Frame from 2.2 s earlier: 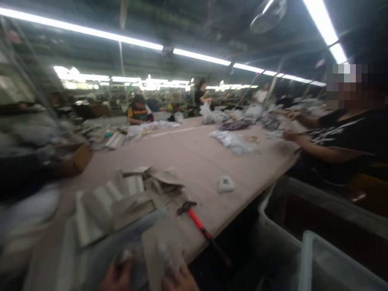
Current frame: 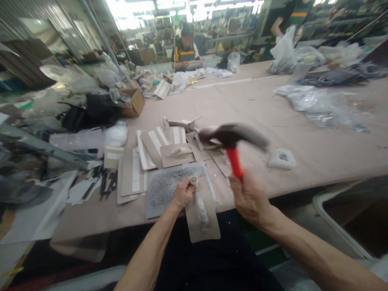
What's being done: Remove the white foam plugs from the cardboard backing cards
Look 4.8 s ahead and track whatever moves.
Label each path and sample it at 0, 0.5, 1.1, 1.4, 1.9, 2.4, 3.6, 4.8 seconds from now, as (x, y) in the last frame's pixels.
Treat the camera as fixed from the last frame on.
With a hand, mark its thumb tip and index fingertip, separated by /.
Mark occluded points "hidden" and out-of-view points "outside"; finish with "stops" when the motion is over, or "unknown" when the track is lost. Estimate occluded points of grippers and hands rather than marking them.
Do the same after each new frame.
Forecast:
red-handled claw hammer: (236, 164) (229, 184) (232, 187) (232, 187) (232, 187) (232, 187) (228, 161) (233, 188)
white-wrapped metal punch: (193, 182) (193, 183) (167, 164) (188, 179) (186, 181) (189, 182) (189, 183) (170, 183)
beige card with white-wrapped handle: (202, 211) (202, 211) (202, 201) (200, 215) (196, 212) (196, 212) (196, 212) (190, 203)
left hand: (196, 185)/(198, 184) (196, 185)/(198, 183) (178, 167)/(174, 163) (194, 182)/(191, 178) (190, 184)/(188, 180) (191, 187)/(192, 182) (191, 187)/(193, 185) (175, 183)/(173, 182)
right hand: (228, 178)/(231, 185) (231, 190)/(231, 187) (201, 204)/(200, 197) (196, 205)/(198, 195) (218, 190)/(221, 185) (229, 198)/(228, 199) (224, 183)/(228, 190) (200, 188)/(199, 179)

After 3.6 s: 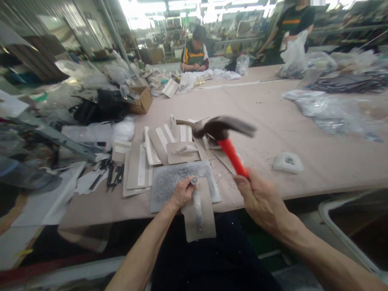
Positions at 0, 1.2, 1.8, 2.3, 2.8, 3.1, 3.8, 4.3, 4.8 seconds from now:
red-handled claw hammer: (236, 161) (238, 189) (238, 189) (238, 189) (238, 189) (238, 189) (237, 190) (242, 159) (237, 184)
white-wrapped metal punch: (194, 182) (175, 181) (179, 182) (178, 180) (181, 178) (197, 178) (201, 177) stops
beige card with white-wrapped handle: (199, 211) (195, 201) hidden hidden hidden hidden hidden hidden hidden
beige card with white-wrapped handle: (228, 162) (228, 162) (234, 157) (255, 178) (205, 205) (206, 208) stops
left hand: (195, 186)/(197, 184) (180, 181)/(178, 180) (184, 182)/(181, 180) (183, 181)/(180, 178) (187, 179)/(184, 175) (202, 179)/(200, 176) (203, 181)/(205, 178) stops
right hand: (232, 181)/(235, 189) (205, 187)/(204, 178) (234, 161)/(236, 154) (255, 166)/(253, 160) (204, 207)/(202, 196) (206, 204)/(205, 194) (233, 190)/(234, 191) (240, 171)/(243, 178) (239, 189)/(241, 194)

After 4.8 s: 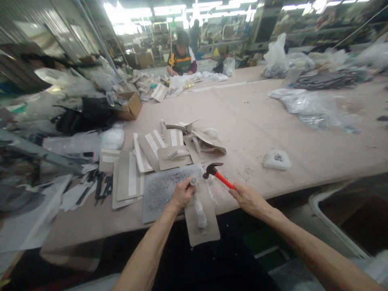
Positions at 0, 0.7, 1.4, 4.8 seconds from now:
red-handled claw hammer: (229, 184) (241, 184) stops
white-wrapped metal punch: (193, 183) (169, 170) (189, 180) (182, 181)
beige card with white-wrapped handle: (201, 214) (194, 209) (202, 214) hidden
beige card with white-wrapped handle: (209, 141) (209, 141) (209, 141) (212, 132)
left hand: (195, 186)/(198, 182) (176, 171)/(173, 169) (194, 183)/(193, 180) (186, 181)/(183, 179)
right hand: (231, 188)/(234, 194) (204, 205)/(200, 203) (211, 194)/(213, 187) (227, 134)/(226, 139)

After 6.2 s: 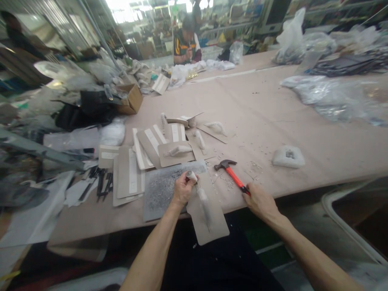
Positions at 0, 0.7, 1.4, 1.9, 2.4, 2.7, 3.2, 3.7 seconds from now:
red-handled claw hammer: (241, 185) (230, 184) (237, 182) (239, 185) (239, 185) (239, 185) (235, 185) (227, 168)
white-wrapped metal punch: (192, 176) (195, 181) (196, 180) (182, 172) (187, 179) (186, 179) (189, 179) (190, 182)
beige card with white-wrapped handle: (206, 209) (206, 209) (206, 209) (199, 208) (199, 215) (200, 211) stops
left hand: (197, 178)/(196, 176) (197, 182)/(200, 179) (198, 183)/(201, 179) (188, 172)/(186, 171) (193, 181)/(191, 178) (190, 181)/(189, 178) (192, 184)/(194, 181) (192, 185)/(195, 182)
right hand: (245, 193)/(247, 192) (234, 187)/(243, 191) (240, 187)/(243, 189) (206, 207)/(201, 204) (191, 209)/(196, 199) (214, 190)/(218, 182) (233, 191)/(234, 192) (227, 179)/(233, 184)

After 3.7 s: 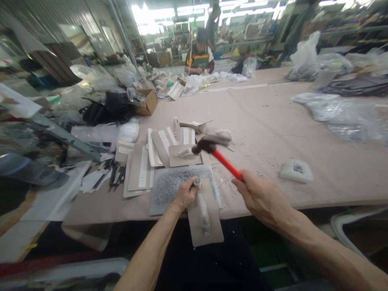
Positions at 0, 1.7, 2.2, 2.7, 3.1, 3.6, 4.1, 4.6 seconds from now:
red-handled claw hammer: (235, 171) (237, 171) (237, 171) (237, 171) (237, 171) (244, 188) (243, 190) (230, 187)
white-wrapped metal punch: (197, 183) (185, 178) (187, 173) (183, 176) (187, 176) (197, 178) (198, 178) (201, 180)
beige card with white-wrapped handle: (221, 137) (221, 137) (220, 154) (217, 175) (205, 210) (208, 210) stops
left hand: (198, 186)/(201, 183) (190, 177)/(186, 176) (191, 176)/(189, 174) (188, 177)/(186, 173) (194, 178)/(191, 174) (201, 180)/(199, 177) (201, 180)/(200, 177) (203, 184)/(205, 182)
right hand: (235, 181)/(240, 186) (202, 147)/(200, 140) unknown

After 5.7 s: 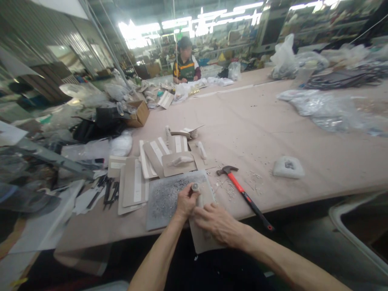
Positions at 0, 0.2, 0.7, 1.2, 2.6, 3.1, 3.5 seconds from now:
red-handled claw hammer: (241, 190) (241, 190) (241, 190) (239, 188) (231, 192) (237, 194) (237, 194)
white-wrapped metal punch: (195, 188) (180, 179) (187, 188) (190, 186) (195, 191) (177, 185) hidden
beige card with white-wrapped handle: (206, 218) (204, 227) (199, 221) (202, 219) (202, 219) (202, 220) hidden
left hand: (199, 191)/(198, 187) (185, 178)/(183, 177) (193, 189)/(191, 187) (194, 188)/(194, 186) (197, 194)/(199, 190) (183, 185)/(181, 184) unknown
right hand: (209, 222)/(201, 216) (200, 219)/(197, 218) (193, 213)/(196, 198) (234, 192)/(238, 188) (234, 196)/(236, 197) (203, 208)/(201, 197) (147, 207)/(147, 194)

